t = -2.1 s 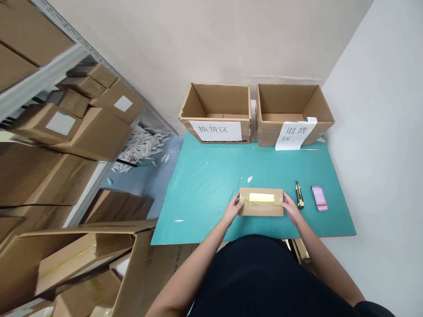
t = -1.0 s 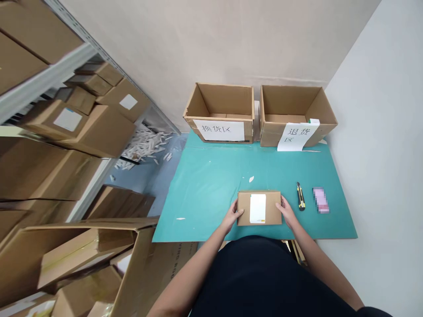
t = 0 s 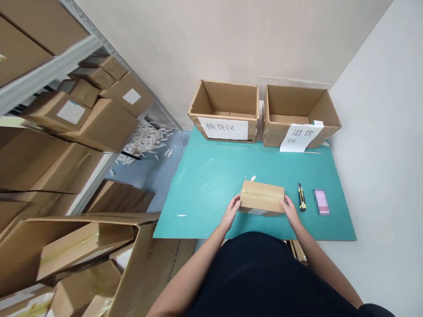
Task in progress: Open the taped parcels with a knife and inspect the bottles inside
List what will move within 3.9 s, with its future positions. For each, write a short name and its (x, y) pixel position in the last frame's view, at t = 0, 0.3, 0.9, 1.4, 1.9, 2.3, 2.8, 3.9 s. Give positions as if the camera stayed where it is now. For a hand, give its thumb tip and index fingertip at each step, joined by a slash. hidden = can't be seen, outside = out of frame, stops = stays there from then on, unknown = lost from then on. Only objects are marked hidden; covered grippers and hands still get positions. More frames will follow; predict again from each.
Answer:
small taped cardboard parcel: (262, 198) (264, 199) (267, 201) (259, 193) (260, 196) (274, 196) (264, 193) (269, 193)
left hand: (240, 200)/(242, 195) (241, 204)/(243, 197) (247, 202)/(247, 200) (244, 199)/(241, 192) (241, 201)/(242, 195) (248, 200)/(247, 198) (244, 201)/(242, 194) (249, 198)/(248, 190)
right hand: (282, 199)/(280, 194) (282, 200)/(284, 191) (276, 203)/(275, 195) (272, 197)/(273, 187) (275, 204)/(263, 196) (289, 197)/(291, 190) (283, 196)/(282, 189) (281, 197)/(283, 190)

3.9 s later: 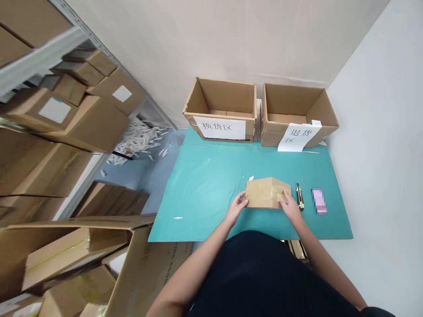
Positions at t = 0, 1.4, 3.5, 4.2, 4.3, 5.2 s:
small taped cardboard parcel: (268, 194) (274, 197) (259, 197) (262, 195) stops
black and yellow utility knife: (299, 197) (299, 197) (298, 196) (261, 195) (259, 195) (252, 197)
left hand: (248, 199)/(247, 191) (244, 200)/(243, 194) (242, 203)/(240, 201) (246, 201)/(243, 197) stops
right hand: (279, 197)/(281, 191) (298, 194)/(292, 192) (293, 199)/(295, 199) (268, 200)/(261, 192) (265, 199)/(257, 191) (262, 199)/(252, 195)

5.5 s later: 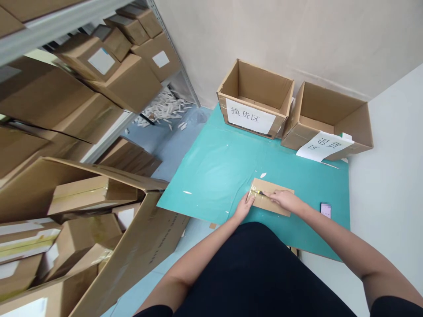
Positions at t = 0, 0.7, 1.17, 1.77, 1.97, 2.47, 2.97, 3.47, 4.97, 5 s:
black and yellow utility knife: (265, 195) (269, 196) (268, 197) (266, 196) (268, 196) (274, 199) (283, 201) (302, 207) (295, 212) (295, 212)
right hand: (272, 199)/(261, 193) (277, 201)/(267, 194) (277, 200)/(267, 195) (275, 199)/(264, 194) (279, 200)/(267, 195) (286, 202)/(273, 197) (293, 205)/(280, 200) (315, 214)/(297, 206) (298, 215)/(297, 207) (298, 215)/(297, 207)

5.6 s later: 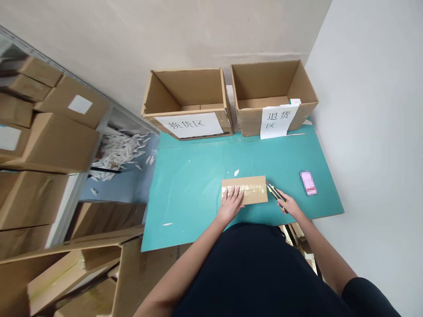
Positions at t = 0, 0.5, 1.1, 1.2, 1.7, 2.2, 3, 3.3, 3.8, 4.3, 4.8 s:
black and yellow utility knife: (277, 196) (277, 203) (278, 197) (278, 200) (276, 204) (276, 208) (277, 200) (276, 204) (277, 205) (275, 208) (282, 207)
right hand: (277, 200)/(276, 190) (276, 207)/(276, 195) (279, 202)/(277, 192) (278, 204)/(277, 193) (275, 209)/(276, 199) (276, 214)/(276, 202) (276, 205)/(278, 195) (275, 208)/(276, 198) (277, 210)/(277, 199) (274, 214)/(276, 204) (281, 214)/(283, 204)

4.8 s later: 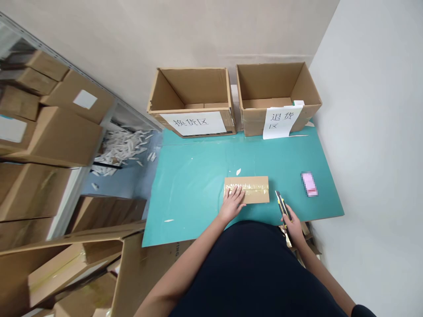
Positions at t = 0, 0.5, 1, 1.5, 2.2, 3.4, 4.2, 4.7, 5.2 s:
black and yellow utility knife: (283, 206) (271, 168) (264, 195) (270, 170) (274, 188) (273, 191) (276, 194) (277, 203) (279, 206)
left hand: (244, 203)/(246, 191) (237, 203)/(238, 201) (248, 188)/(242, 177) (250, 193)/(250, 181) (240, 193)/(249, 183) (243, 191)/(250, 185) stops
right hand: (282, 213)/(284, 204) (268, 172)/(269, 172) (263, 195)/(264, 194) (268, 171)/(268, 170) (271, 191)/(271, 190) (274, 198)/(274, 188) (276, 198)/(274, 187) (277, 206)/(273, 195) (280, 210)/(276, 200)

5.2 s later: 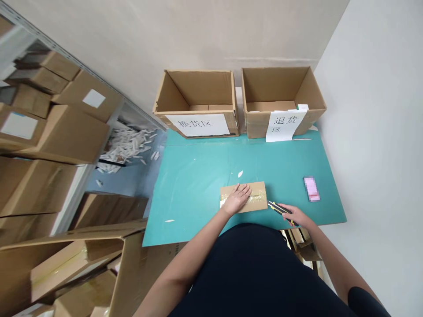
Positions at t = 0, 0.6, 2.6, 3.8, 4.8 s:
small taped cardboard parcel: (244, 198) (244, 197) (252, 186) (255, 192) (256, 193)
black and yellow utility knife: (280, 210) (281, 205) (279, 184) (281, 190) (252, 195)
left hand: (245, 196)/(252, 191) (245, 196)/(252, 192) (235, 186)/(233, 183) (239, 196)/(235, 189) (240, 197)/(239, 193)
right hand: (281, 215)/(277, 204) (282, 211)/(280, 199) (274, 184)/(275, 184) (277, 193)/(279, 191) (255, 198)/(245, 192)

